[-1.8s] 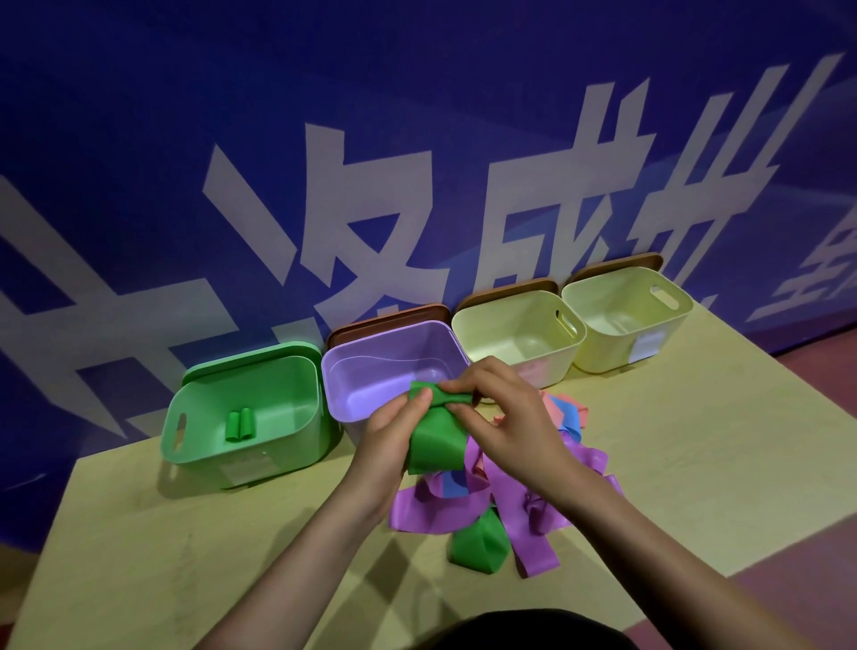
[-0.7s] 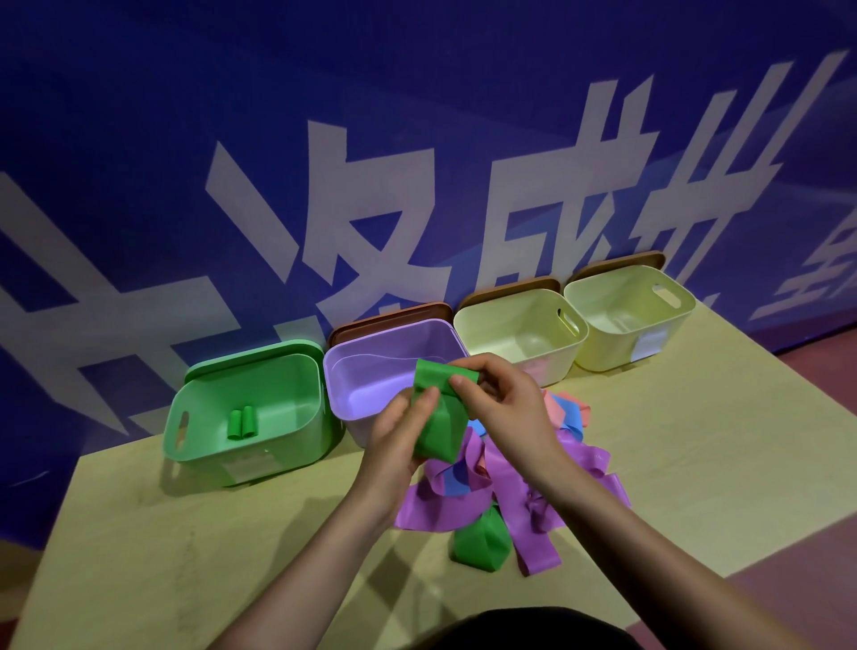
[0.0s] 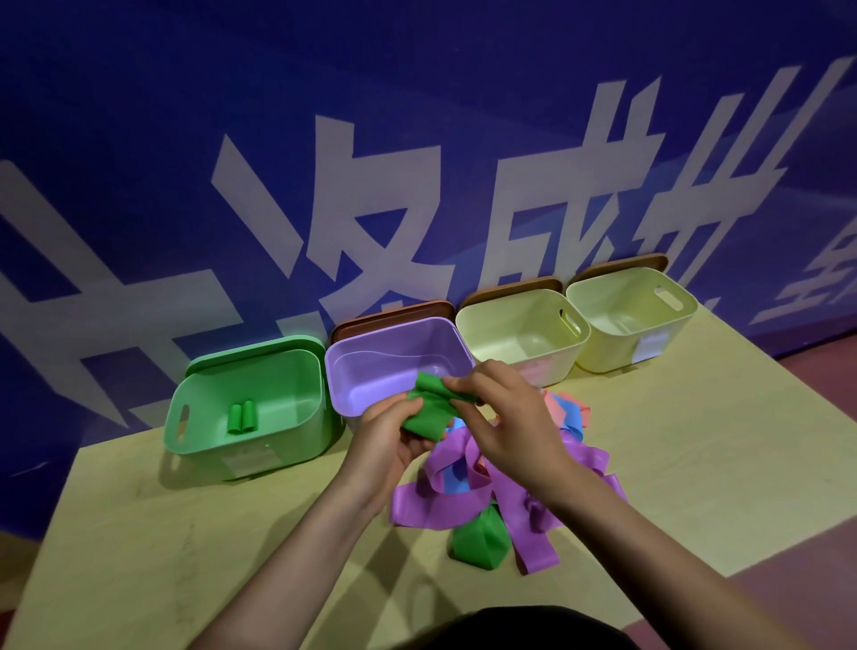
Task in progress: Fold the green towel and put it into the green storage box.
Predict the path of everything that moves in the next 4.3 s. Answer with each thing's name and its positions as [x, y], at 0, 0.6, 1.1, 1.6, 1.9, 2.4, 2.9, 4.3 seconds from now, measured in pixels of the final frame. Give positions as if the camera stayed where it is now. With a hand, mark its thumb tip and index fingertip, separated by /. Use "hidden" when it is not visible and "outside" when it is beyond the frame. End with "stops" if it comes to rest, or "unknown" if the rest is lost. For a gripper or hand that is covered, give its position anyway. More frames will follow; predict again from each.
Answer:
green elastic band: [433, 406] [440, 400] [438, 400] [431, 396] [437, 393] [427, 395] [421, 386] [260, 386]
left hand: [419, 398]/[439, 398] [427, 387]/[449, 384] [429, 381]/[458, 383] [431, 389]/[443, 393] [434, 398]/[444, 401] [415, 392]/[431, 387] [420, 394]/[425, 389] [237, 380]/[231, 372]
right hand: [456, 395]/[450, 383] [458, 389]/[447, 386] [445, 397]/[445, 373] [434, 405]/[431, 381] [444, 397]/[436, 387] [448, 391]/[432, 373] [432, 393]/[441, 394] [261, 390]/[268, 393]

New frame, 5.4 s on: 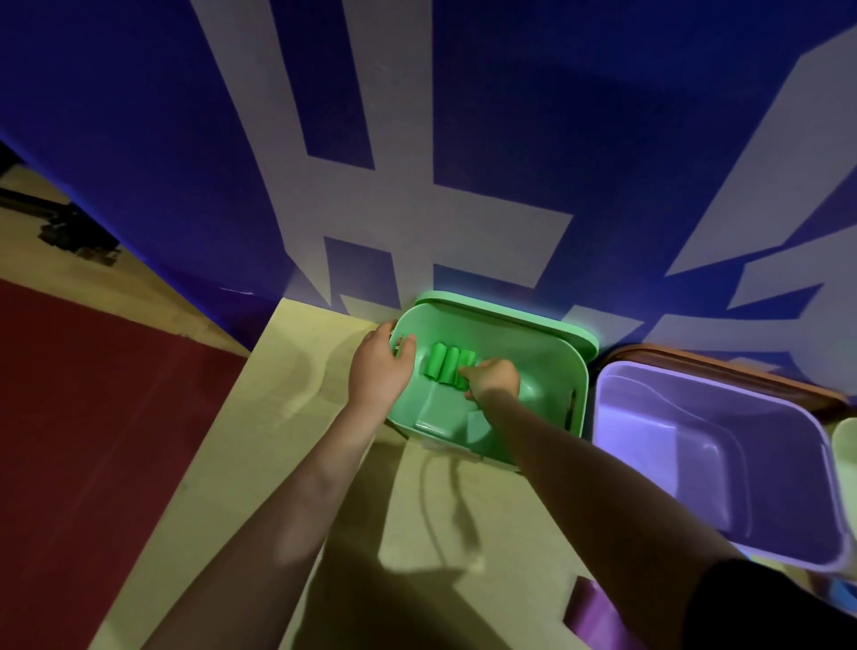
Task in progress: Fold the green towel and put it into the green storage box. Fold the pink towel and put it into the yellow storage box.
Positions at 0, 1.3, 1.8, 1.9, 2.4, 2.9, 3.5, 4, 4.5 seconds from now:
left hand: [408, 335]/[405, 330] [409, 335]/[405, 335] [407, 335]/[405, 337] [407, 335]/[406, 338] [407, 335]/[405, 339] [405, 335]/[406, 338] [438, 322]/[402, 284] outside/[754, 647] outside
right hand: [458, 368]/[470, 379] [458, 370]/[476, 389] [466, 360]/[465, 382] [465, 366]/[464, 383] [457, 364]/[466, 374] [470, 357]/[480, 381] [508, 363]/[509, 367] outside outside

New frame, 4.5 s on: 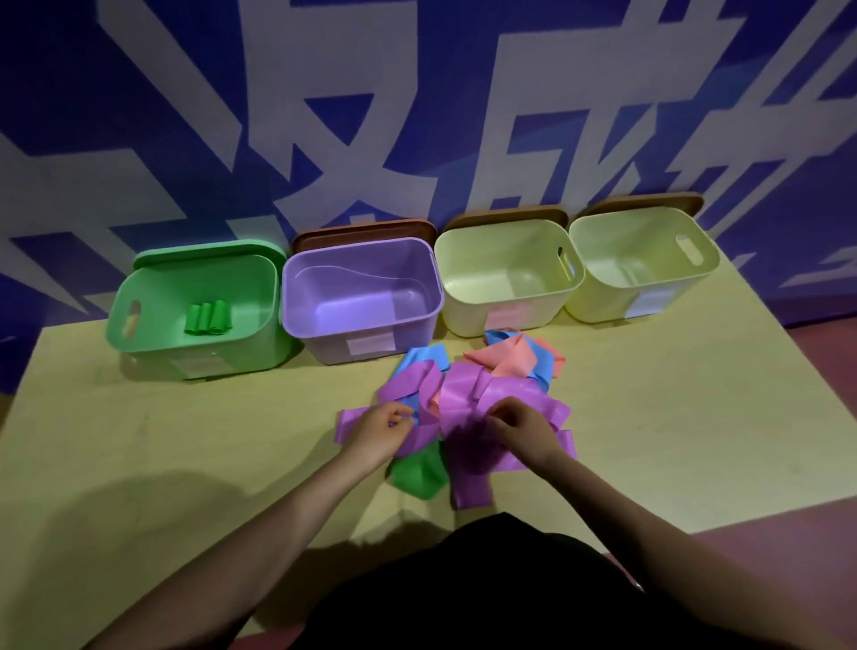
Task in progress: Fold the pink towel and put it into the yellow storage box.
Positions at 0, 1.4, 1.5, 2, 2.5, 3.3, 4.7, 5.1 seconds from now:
pink elastic band: [506, 355] [531, 349] [541, 347] [557, 310] [524, 311] [529, 367] [496, 389] [471, 373]
blue elastic band: [540, 360] [536, 297] [538, 309] [553, 387] [558, 419] [542, 408] [500, 361] [551, 354]
left hand: [408, 420]/[411, 415] [478, 375]/[488, 382] [487, 358]/[500, 368] [492, 338]/[518, 353] [444, 320]/[472, 333] [507, 353]/[509, 363] [500, 348]/[507, 335] [434, 359]/[433, 364]
right hand: [490, 420]/[489, 420] [546, 309]/[559, 319] [551, 303]/[571, 310] [587, 252]/[580, 270] [530, 201]/[530, 205] [541, 329]/[529, 326] [515, 380]/[519, 361] [609, 348]/[607, 345]

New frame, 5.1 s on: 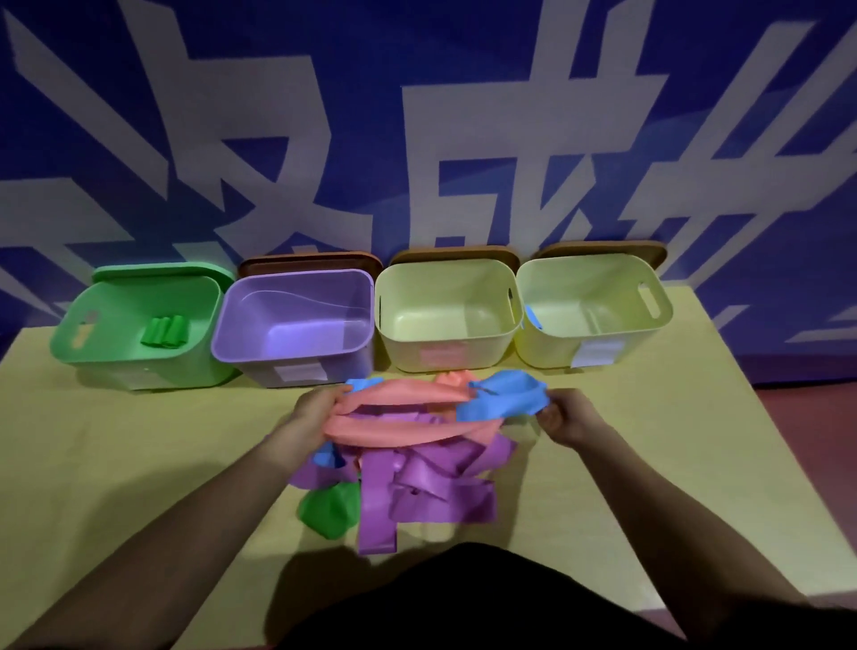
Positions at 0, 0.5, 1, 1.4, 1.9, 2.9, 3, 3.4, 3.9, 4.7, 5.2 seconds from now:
pink elastic band: [402, 411] [387, 411] [321, 386] [280, 381] [243, 428] [203, 358] [209, 359] [255, 341] [314, 318] [357, 383] [348, 392]
blue elastic band: [505, 397] [526, 417] stops
left hand: [356, 395]/[357, 399] [357, 364]/[365, 346] [309, 307]/[313, 279] [255, 320]/[280, 316] [225, 351]/[229, 356] [147, 258]/[156, 279] [146, 250]/[152, 266] [143, 239]/[160, 239] [197, 236]/[213, 252] [353, 303]/[356, 334] [330, 343]/[343, 361]
right hand: [544, 401]/[540, 397] [569, 409]/[570, 410] [376, 326]/[360, 336] [307, 361]/[298, 373] [250, 350]/[233, 359] [218, 398]/[230, 405] [239, 404]/[235, 411] [329, 414]/[331, 427] [415, 389]/[414, 404] [375, 342]/[373, 334] [354, 357]/[354, 367]

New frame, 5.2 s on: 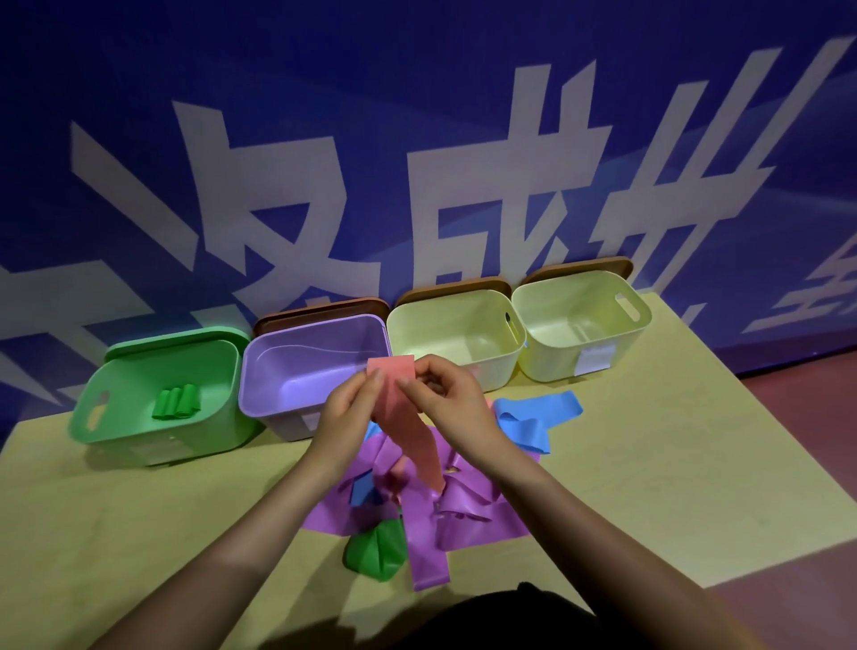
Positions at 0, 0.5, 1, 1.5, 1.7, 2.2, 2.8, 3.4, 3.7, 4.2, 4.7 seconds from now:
pink elastic band: [402, 413] [405, 442] [434, 427] [437, 429] [444, 421] [486, 424] [532, 432] [540, 448] [521, 452] [449, 442] [377, 438]
left hand: [378, 371]/[394, 384] [399, 393]/[417, 390] [430, 377]/[448, 381] [432, 381]/[448, 378] [440, 382]/[456, 382] [477, 375]/[496, 386] [534, 374]/[556, 383] [518, 389]/[545, 407] [502, 416]/[513, 412] [444, 408]/[448, 408] [377, 391]/[400, 401]
right hand: [401, 380]/[404, 389] [427, 390]/[409, 381] [460, 388]/[435, 371] [454, 385]/[444, 374] [460, 388]/[452, 377] [502, 376]/[498, 379] [540, 385]/[544, 387] [561, 402]/[545, 395] [538, 412]/[530, 397] [466, 407]/[463, 409] [391, 401]/[391, 406]

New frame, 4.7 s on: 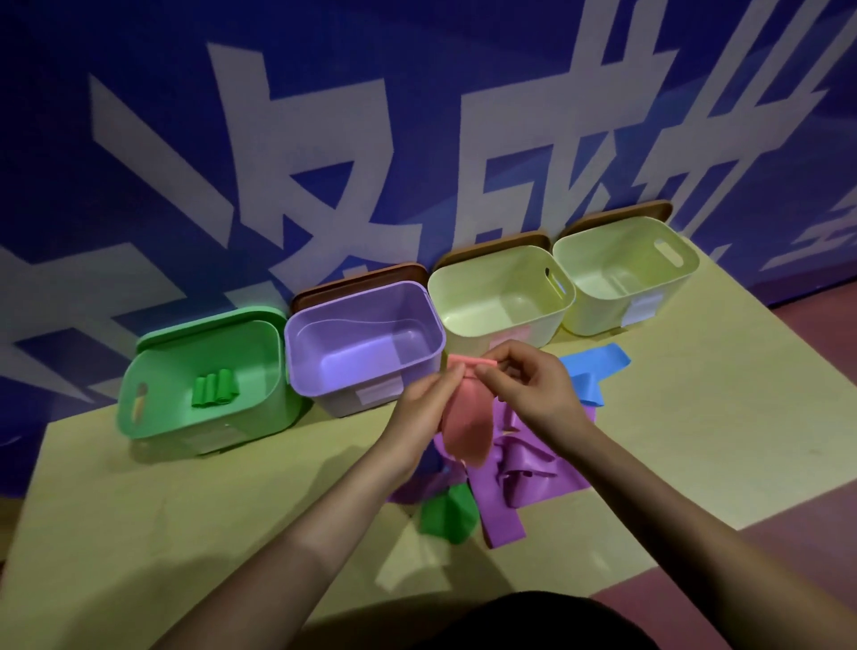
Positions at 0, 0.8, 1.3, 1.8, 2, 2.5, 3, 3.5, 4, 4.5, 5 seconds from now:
pink elastic band: [467, 406] [438, 398] [461, 377] [550, 381] [576, 387] [596, 382] [609, 336] [586, 342] [568, 328] [576, 326] [594, 342]
left hand: [463, 359]/[481, 367] [438, 366]/[455, 369] [463, 344]/[462, 359] [520, 335]/[535, 336] [543, 329]/[564, 334] [569, 346]/[595, 346] [583, 302]/[594, 309] [549, 314]/[570, 315] [568, 305]/[558, 323] [559, 306]/[577, 306] [568, 317]/[587, 321]
right hand: [476, 368]/[482, 372] [453, 368]/[450, 355] [472, 347]/[480, 357] [550, 333]/[541, 330] [583, 330]/[560, 325] [595, 342]/[594, 341] [612, 294]/[624, 291] [604, 311]/[578, 310] [568, 308]/[574, 307] [581, 290]/[568, 285] [609, 309]/[591, 300]

